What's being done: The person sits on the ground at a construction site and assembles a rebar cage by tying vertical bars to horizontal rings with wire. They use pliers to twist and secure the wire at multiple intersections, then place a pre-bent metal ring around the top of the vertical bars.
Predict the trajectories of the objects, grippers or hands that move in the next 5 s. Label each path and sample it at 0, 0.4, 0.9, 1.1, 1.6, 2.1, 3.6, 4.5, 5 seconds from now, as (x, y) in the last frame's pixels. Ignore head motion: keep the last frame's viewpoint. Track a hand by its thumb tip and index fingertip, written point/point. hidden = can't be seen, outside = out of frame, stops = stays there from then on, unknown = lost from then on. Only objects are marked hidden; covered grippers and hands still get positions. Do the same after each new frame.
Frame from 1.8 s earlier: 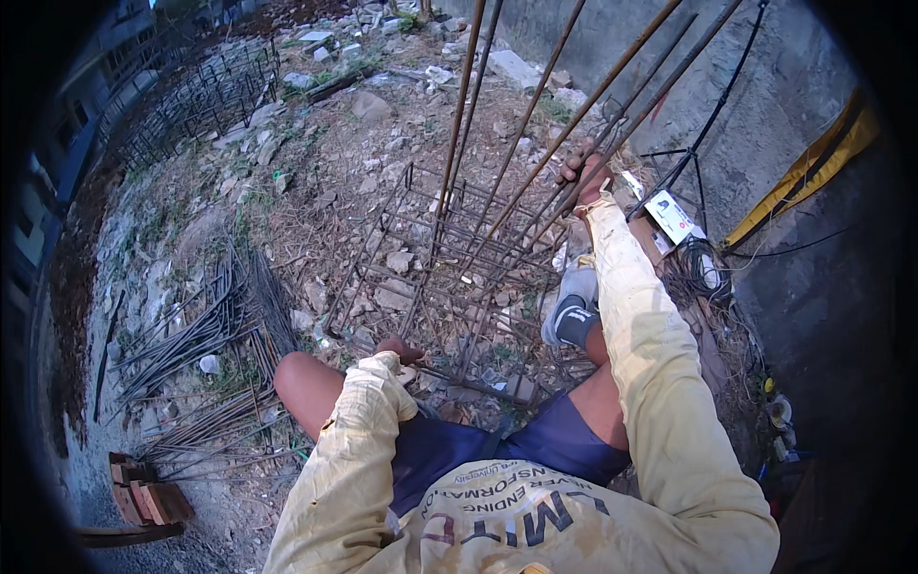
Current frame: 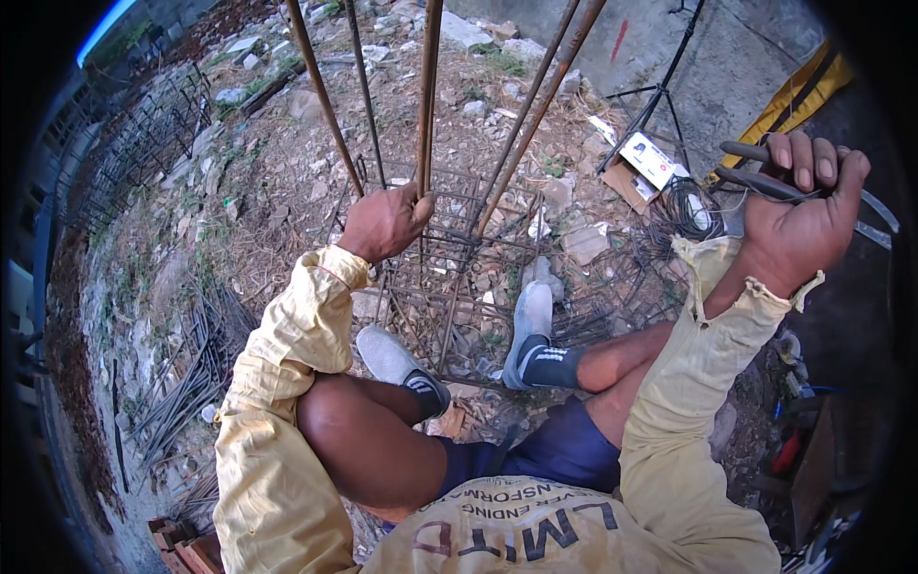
steel pliers: (810, 187) (510, 307) (487, 294) (463, 294) (449, 304) (444, 297) (454, 276) (436, 271) (437, 267)
left hand: (430, 198)/(411, 206) (399, 252)/(383, 263) (412, 240)/(409, 223) (410, 236)/(414, 225) (408, 236)/(405, 222) (393, 252)/(393, 254) (406, 258)/(402, 253) (419, 244)/(429, 242) (422, 248)/(409, 242)
right hand: (819, 183)/(801, 197) (505, 292)/(497, 302) (495, 273)/(483, 277) (480, 266)/(470, 275) (457, 274)/(442, 271) (457, 259)/(441, 259) (433, 266)/(430, 262) (419, 268)/(417, 260) (418, 263)/(412, 258)

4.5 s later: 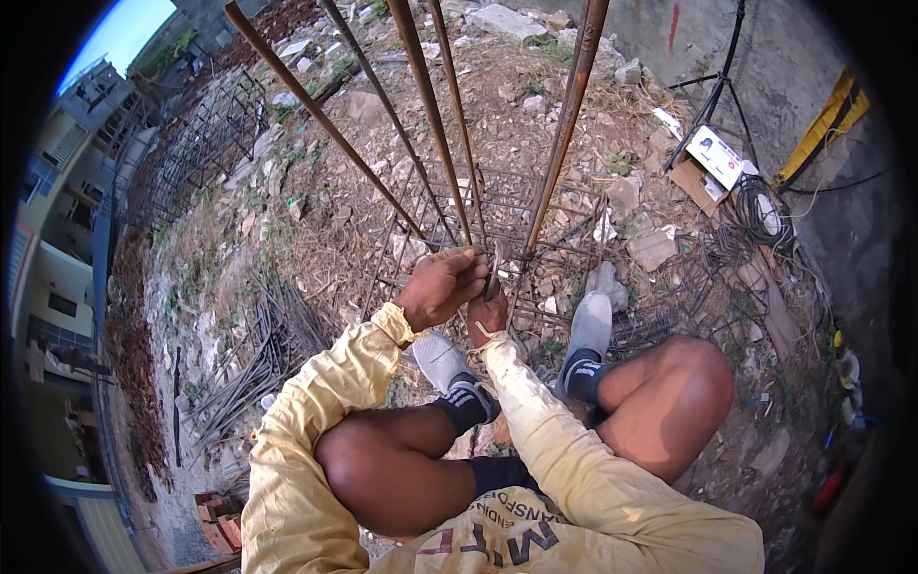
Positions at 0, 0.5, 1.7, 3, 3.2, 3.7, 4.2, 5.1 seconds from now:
steel pliers: (492, 281) (492, 278) (496, 278) (474, 302) (493, 325) (497, 302) (489, 293) (444, 326)
left hand: (471, 257)/(483, 254) (476, 260)/(464, 253) (458, 249)/(454, 246) (475, 257)/(479, 267) (470, 260)/(455, 266) (469, 256)/(475, 264) (469, 265)/(469, 274) (466, 264)/(453, 272)
right hand: (475, 279)/(473, 269) (473, 275)/(468, 268) (476, 279)/(475, 273) (455, 304)/(455, 290) (470, 326)/(469, 316) (486, 318)/(494, 305) (481, 309)/(489, 281) (456, 288)/(435, 301)

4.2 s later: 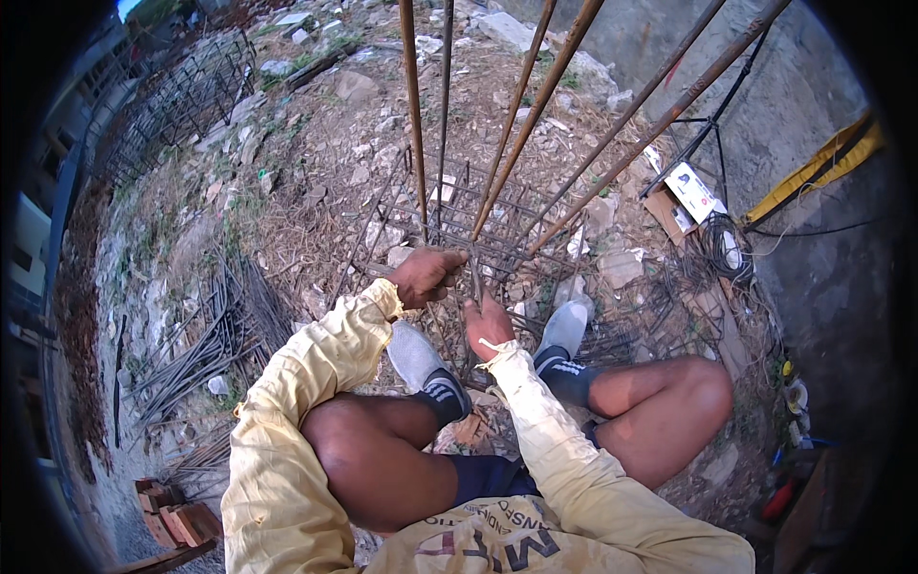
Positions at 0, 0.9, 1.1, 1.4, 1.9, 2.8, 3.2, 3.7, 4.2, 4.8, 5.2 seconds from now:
steel pliers: (478, 287) (429, 316) (429, 317) (427, 324) (431, 319) (473, 330) (465, 313) (427, 295) (430, 301) (452, 302) (447, 306)
left hand: (464, 257)/(462, 265) (466, 255)/(447, 261) (465, 254)/(448, 261) (462, 254)/(442, 262) (463, 255)/(445, 263) (486, 270)/(488, 289) (477, 273)/(460, 281) (464, 289)/(424, 276) (473, 281)/(461, 303) (466, 276)/(449, 277) (476, 281)/(460, 293)
right hand: (469, 303)/(478, 276) (447, 278)/(422, 289) (447, 280)/(425, 287) (438, 289)/(421, 296) (441, 285)/(423, 294) (481, 289)/(463, 320) (463, 329)/(455, 324) (385, 304)/(377, 311) (420, 298)/(398, 319) (409, 335)/(411, 314) (423, 323)/(420, 338)

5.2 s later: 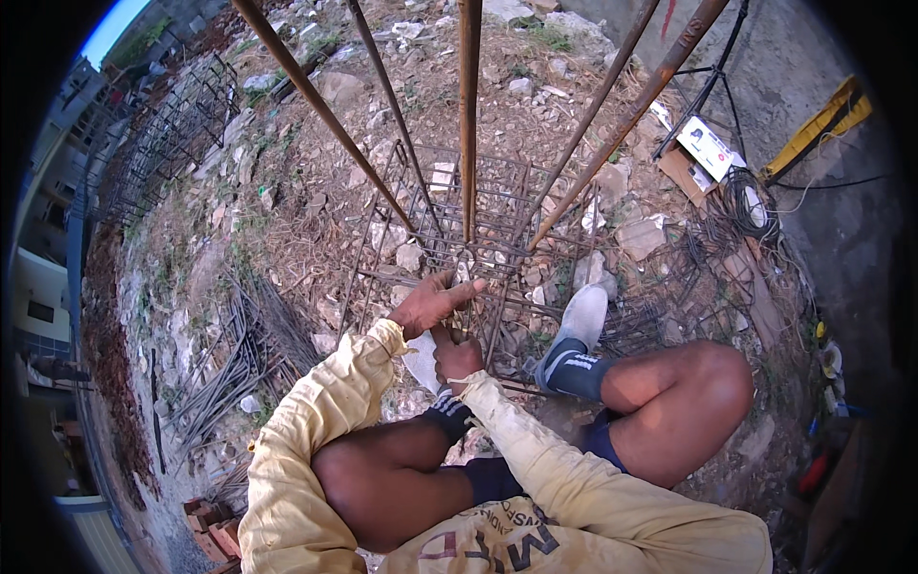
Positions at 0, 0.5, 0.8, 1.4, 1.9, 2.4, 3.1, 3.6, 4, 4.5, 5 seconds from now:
steel pliers: (456, 309) (470, 303) (471, 308) (487, 307) (479, 319) (492, 321) (518, 316) (496, 326) (493, 307) (465, 269) (452, 267)
left hand: (481, 283)/(468, 294) (485, 261)/(474, 285) (499, 277)/(489, 297) (502, 267)/(486, 290) (499, 278)/(496, 302) (508, 266)/(497, 278) (436, 289)/(427, 294) (437, 288)/(459, 288) (466, 253)/(481, 258) (419, 211)/(429, 205) (382, 226)/(389, 222)
right hand: (435, 327)/(434, 343) (450, 328)/(463, 314) (460, 323)/(464, 326) (479, 326)/(488, 316) (494, 329)/(468, 349) (493, 319)/(488, 341) (500, 323)/(503, 314) (470, 332)/(481, 326) (474, 301)/(473, 296) (447, 262)/(455, 255) (437, 245)/(435, 244)

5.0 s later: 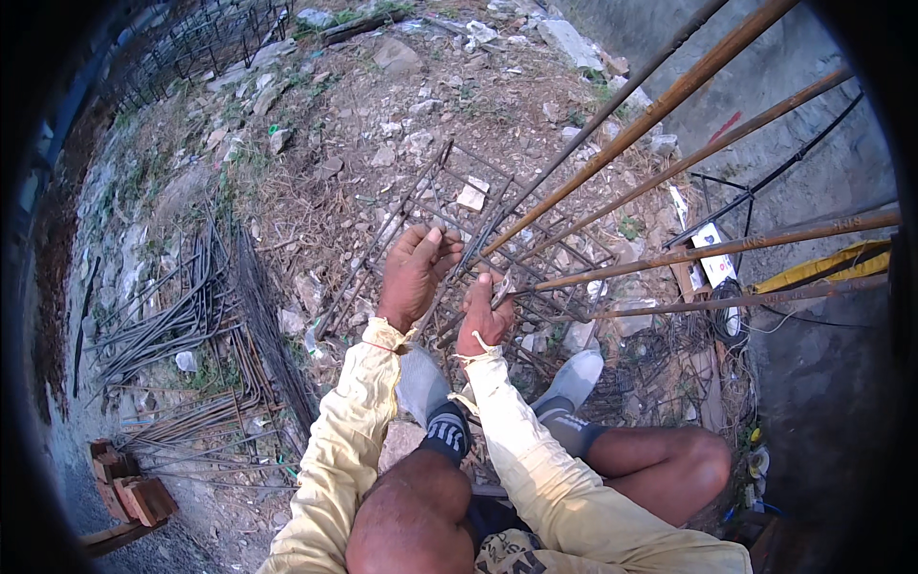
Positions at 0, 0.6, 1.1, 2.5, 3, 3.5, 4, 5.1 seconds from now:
steel pliers: (491, 301) hidden hidden (450, 327) (444, 321) (435, 312) (426, 313) (450, 304)
left hand: (433, 232)/(441, 229) (495, 287)/(497, 260) (491, 269)/(484, 249) (462, 262)/(466, 250) (470, 253)/(468, 255) (460, 249)/(463, 251) (463, 262)/(459, 259) (451, 252)/(455, 261)
right hand: (485, 275)/(477, 270) (474, 280)/(465, 269) (467, 276)/(455, 268) (467, 291)/(461, 276) (449, 284)/(453, 275) (437, 282)/(443, 268) (437, 279)/(441, 269) (434, 322)/(448, 297)

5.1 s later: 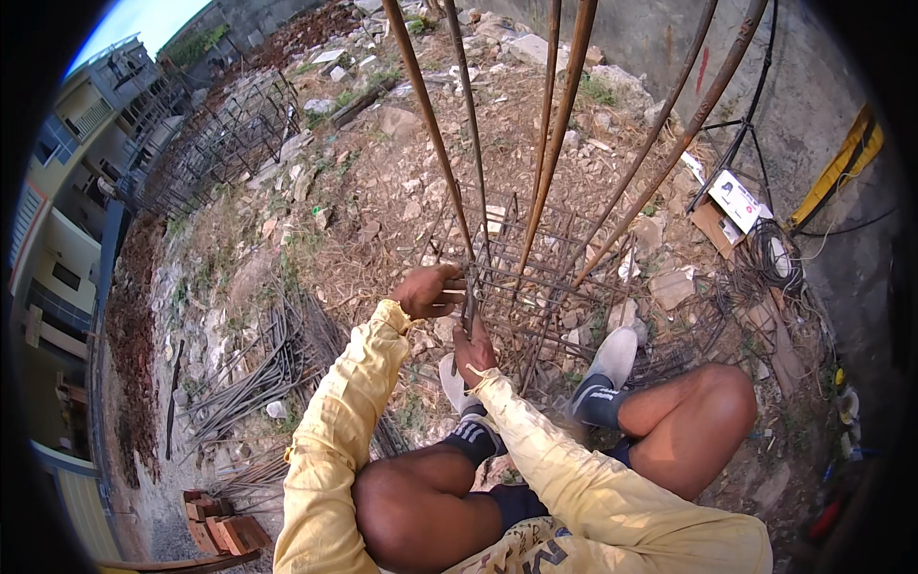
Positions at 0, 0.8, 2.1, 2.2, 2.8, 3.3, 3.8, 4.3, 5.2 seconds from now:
steel pliers: (469, 313) (451, 319) (382, 274) (381, 277) (424, 334) (436, 319) (438, 316) (438, 315) (443, 310)
left hand: (455, 270)/(463, 277) (452, 273)/(447, 273) (485, 243)/(467, 239) (482, 242)/(468, 243) (467, 296)/(454, 312) (453, 295)/(440, 298) (466, 301)/(436, 296) stops
right hand: (457, 329)/(468, 307) (435, 320)/(441, 306) (405, 296)/(391, 307) (406, 295)/(391, 307) (430, 302)/(416, 321) (423, 336)/(404, 330) (415, 331)/(399, 338) (418, 333)/(406, 345) (411, 334)/(402, 351)

